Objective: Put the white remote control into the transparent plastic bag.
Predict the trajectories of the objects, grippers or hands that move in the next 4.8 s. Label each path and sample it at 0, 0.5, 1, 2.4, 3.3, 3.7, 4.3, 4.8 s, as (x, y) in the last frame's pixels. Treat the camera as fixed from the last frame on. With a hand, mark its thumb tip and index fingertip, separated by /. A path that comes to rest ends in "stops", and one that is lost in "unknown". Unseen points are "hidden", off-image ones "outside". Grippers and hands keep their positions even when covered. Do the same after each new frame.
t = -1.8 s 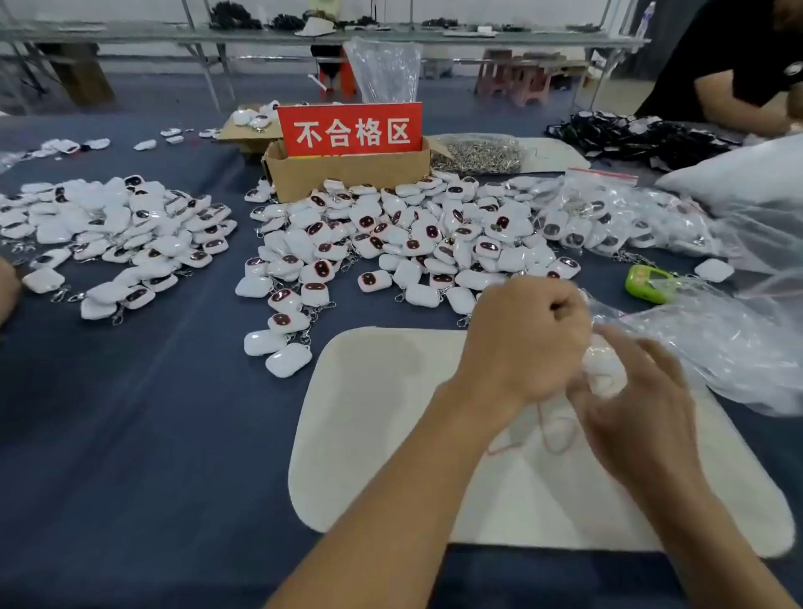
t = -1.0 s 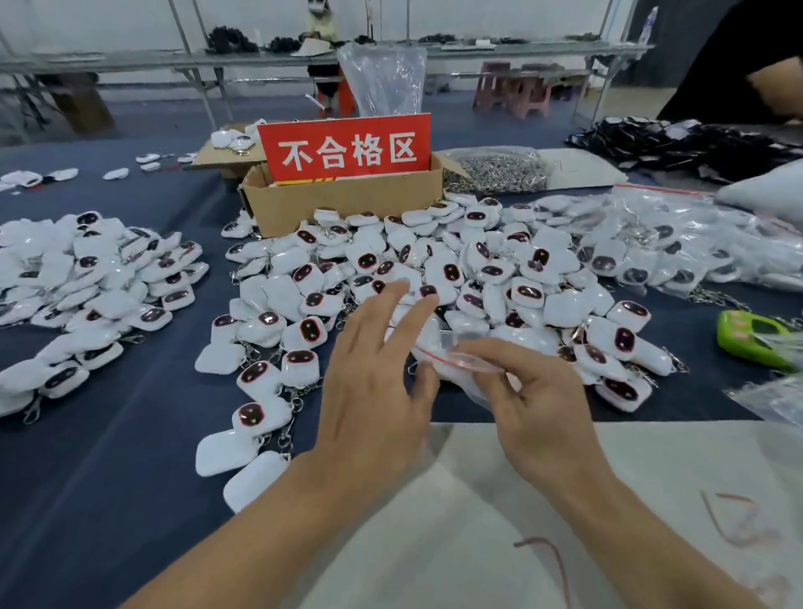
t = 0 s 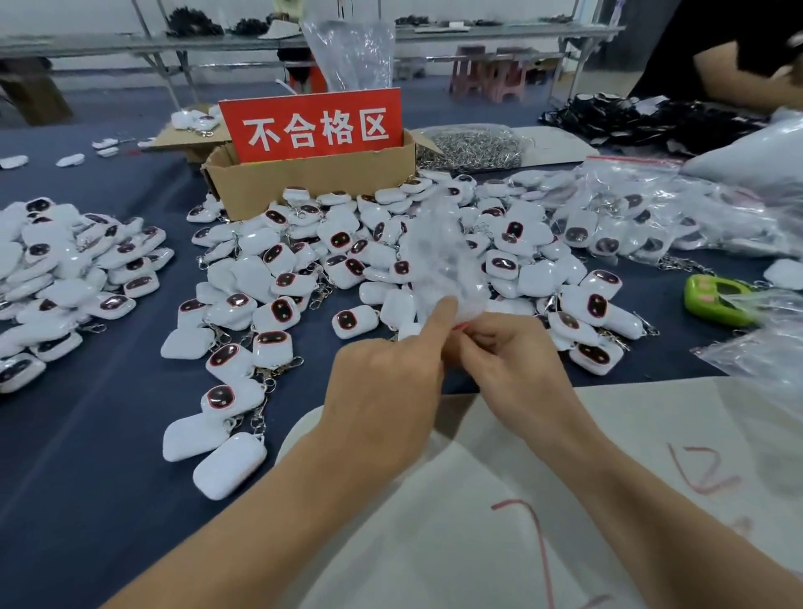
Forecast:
transparent zip bag with red seal: (445, 264) (370, 302) (306, 253) (328, 323) stops
white keychain remote control: hidden hidden (500, 310) (457, 351) (457, 350) (459, 334) stops
left hand: (412, 379)/(438, 309) (463, 394)/(497, 287) (364, 338)/(403, 255) (448, 343)/(469, 323) (446, 338)/(467, 326) (443, 347)/(456, 317) (443, 364)/(470, 302) (444, 325)/(469, 314)
right hand: (443, 334)/(433, 352) (456, 333)/(456, 351) (497, 306)/(494, 265) (458, 351)/(445, 353) (449, 376)/(437, 352) (472, 341)/(467, 331) (475, 338)/(468, 313) (467, 338)/(473, 343)

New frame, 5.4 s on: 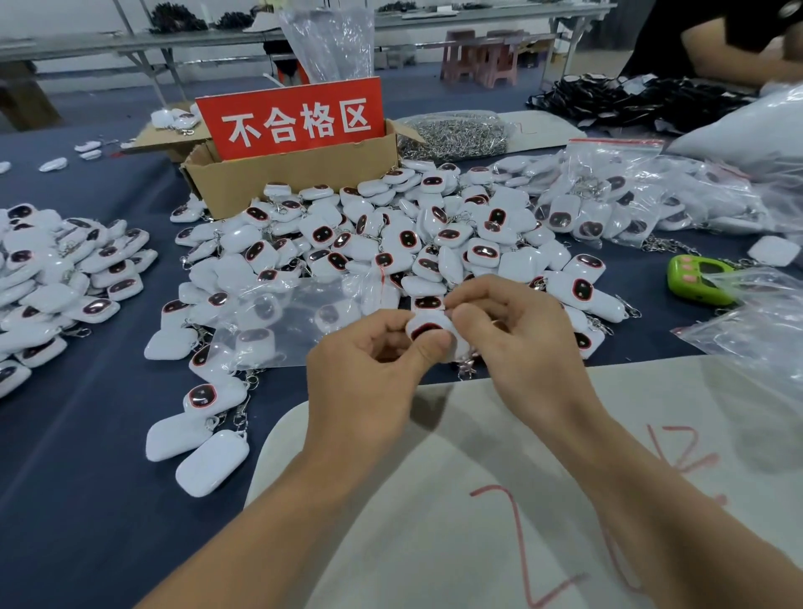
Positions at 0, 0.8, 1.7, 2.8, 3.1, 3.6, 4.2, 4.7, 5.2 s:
transparent zip bag with red seal: (304, 319) (304, 319) (304, 319) (269, 327) (331, 315) (329, 327) (280, 255) (357, 303) (348, 302)
white keychain remote control: (437, 335) (432, 343) (439, 334) (442, 320) (438, 294) (420, 339) (241, 243) (306, 314) (306, 316)
white keychain remote control: hidden hidden hidden (452, 344) (452, 344) (453, 339) (454, 335) (459, 322) (433, 335)
left hand: (448, 334)/(440, 321) (424, 326)/(430, 312) (423, 345)/(425, 321) (361, 328)/(335, 267) (401, 343)/(402, 272) (396, 334)/(404, 262) (212, 253)/(182, 187) (421, 356)/(435, 307) (421, 336)/(433, 302)
right hand: (457, 311)/(447, 322) (431, 326)/(418, 334) (450, 336)/(443, 326) (448, 328)/(467, 331) (457, 296)/(471, 305) (429, 352)/(439, 354) (449, 336)/(449, 289) (488, 320)/(453, 272) (436, 328)/(422, 324)

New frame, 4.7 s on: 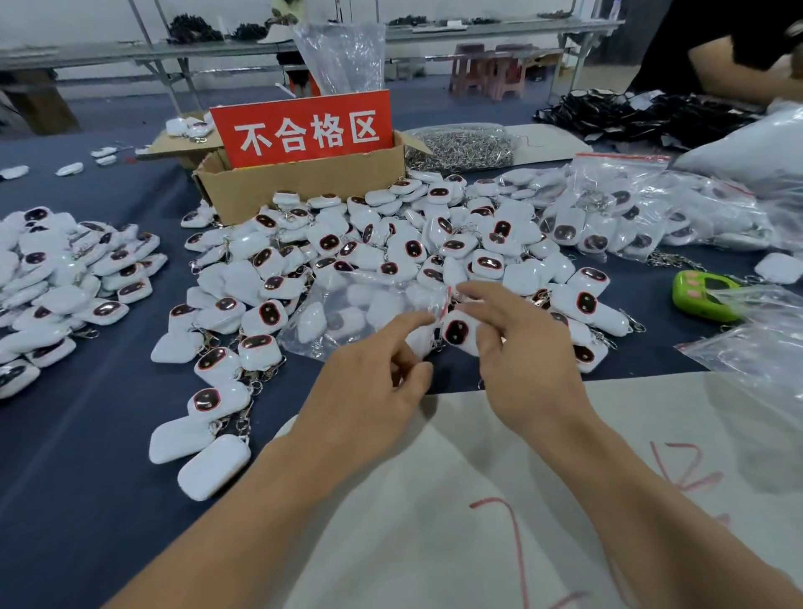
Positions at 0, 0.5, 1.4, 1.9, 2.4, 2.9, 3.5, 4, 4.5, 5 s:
white keychain remote control: (462, 333) (436, 345) (428, 354) (433, 344) (436, 339) (438, 347) (435, 334) (430, 345) (440, 352) (433, 352)
left hand: (424, 366)/(439, 317) (424, 346)/(437, 312) (425, 337)/(421, 339) (427, 333)/(419, 333) (426, 348)/(434, 330) (428, 362)/(441, 311) (427, 361)/(432, 298) (430, 341)/(431, 307) (421, 354)/(438, 301) (424, 342)/(436, 318)
right hand: (491, 332)/(457, 283) (439, 338)/(426, 334) (434, 355)/(416, 341) (432, 357)/(427, 333) (447, 341)/(441, 331) (447, 327)/(435, 321) (451, 323)/(444, 337) (438, 342)/(433, 339) (437, 348)/(422, 363) (426, 359)/(415, 357)

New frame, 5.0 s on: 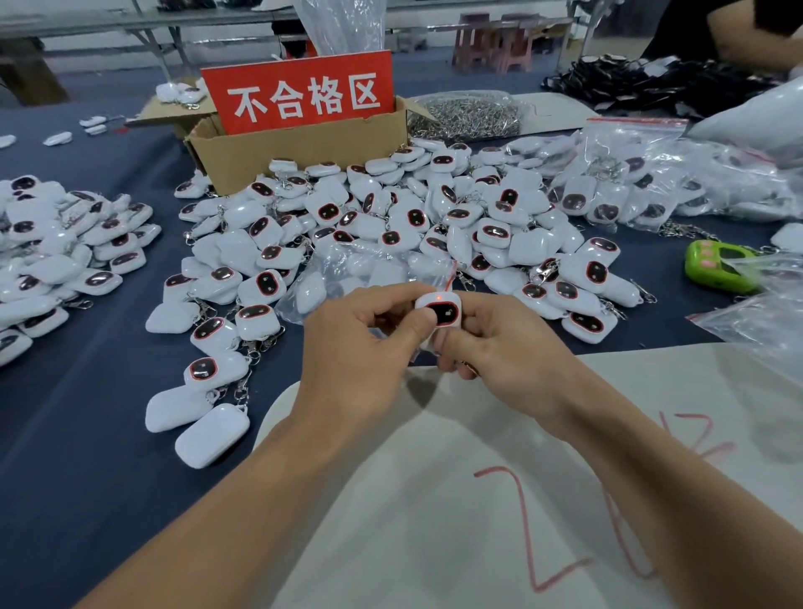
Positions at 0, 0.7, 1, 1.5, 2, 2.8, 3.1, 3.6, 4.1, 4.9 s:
white keychain remote control: (438, 318) (438, 297) (465, 261) (465, 287) (455, 299) (434, 321) (439, 302) (438, 288) (447, 290) (423, 299)
left hand: (428, 309)/(441, 283) (426, 298)/(436, 300) (407, 288)/(410, 299) (401, 311)/(393, 323) (384, 307)/(390, 329) (385, 304)/(392, 331) (414, 312)/(405, 304) (396, 315)/(409, 332) (406, 329)/(420, 335) (423, 308)/(415, 317)
right hand: (429, 328)/(418, 326) (454, 308)/(442, 257) (478, 262)/(463, 283) (484, 267)/(477, 283) (470, 279)/(474, 324) (438, 301)/(460, 340) (456, 279)/(469, 324) (459, 267)/(468, 312) (468, 268)/(484, 314) (443, 344)/(391, 296)

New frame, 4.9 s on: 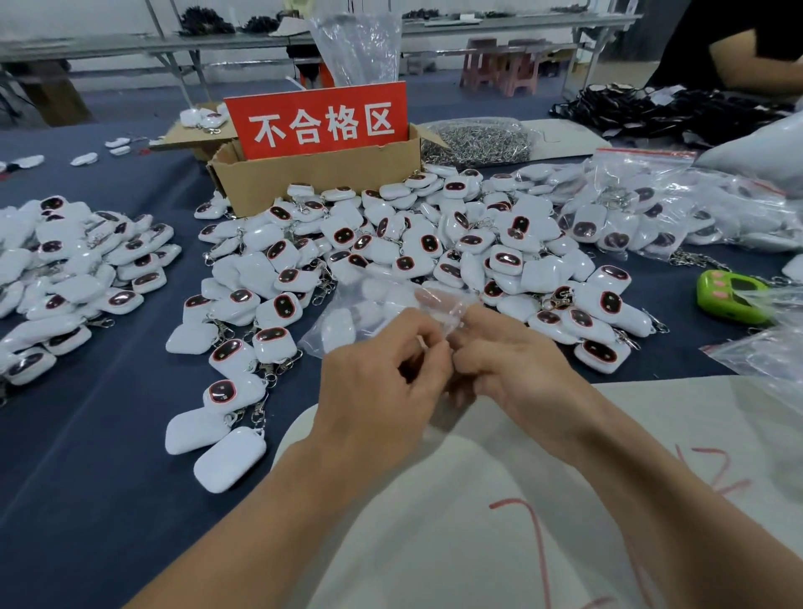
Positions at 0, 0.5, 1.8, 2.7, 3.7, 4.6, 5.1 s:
transparent zip bag with red seal: (376, 314) (297, 226) (373, 307) (373, 307) (373, 307) (371, 310) (380, 315)
white keychain remote control: hidden (426, 333) (467, 348) (468, 337) (469, 329) (482, 314) (461, 318)
left hand: (440, 338)/(432, 347) (306, 244)/(309, 260) (458, 324)/(472, 305) (460, 329)/(465, 313) (452, 341)/(476, 282) (425, 330)/(425, 328) (440, 328)/(454, 292)
right hand: (459, 374)/(408, 325) (448, 358)/(422, 310) (464, 341)/(444, 337) (454, 361)/(446, 335) (467, 334)/(465, 305) (481, 307)/(502, 333) (452, 327)/(452, 339)

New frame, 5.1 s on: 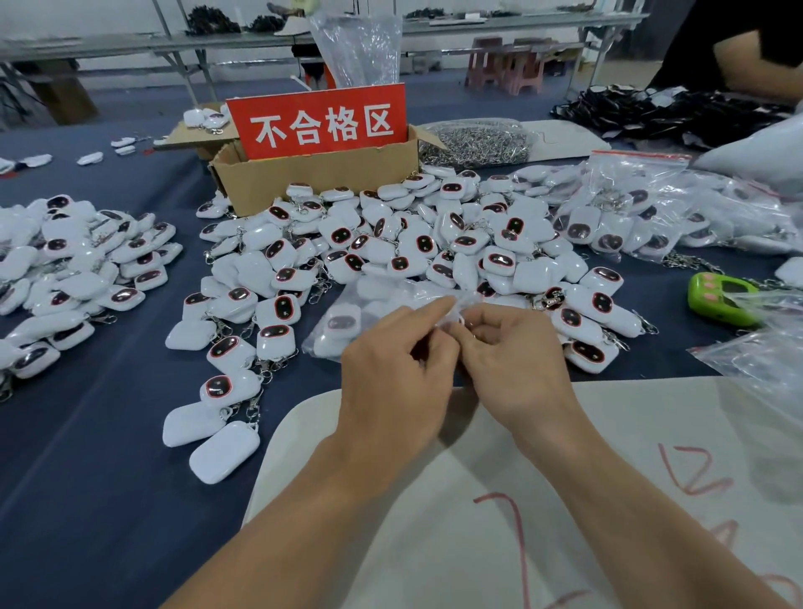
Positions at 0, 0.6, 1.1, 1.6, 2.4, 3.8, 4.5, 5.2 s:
transparent zip bag with red seal: (370, 314) (394, 330) (372, 318) (350, 322) (350, 322) (350, 322) (356, 318) (347, 319)
white keychain remote control: (452, 318) (404, 309) hidden hidden hidden hidden hidden hidden
white keychain remote control: hidden (514, 348) (515, 348) (478, 339) (463, 343) (463, 324) (478, 310) (446, 327)
left hand: (429, 327)/(444, 292) (475, 369)/(473, 348) (434, 328)/(421, 319) (471, 348)/(468, 307) (458, 326)/(458, 330) (440, 348)/(458, 293) (433, 313)/(441, 334) (405, 326)/(419, 265)
right hand: (443, 326)/(441, 338) (545, 316)/(517, 302) (508, 346)/(508, 340) (493, 309)/(496, 346) (464, 331)/(454, 325) (475, 323)/(465, 313) (491, 310)/(498, 339) (449, 325)/(458, 351)

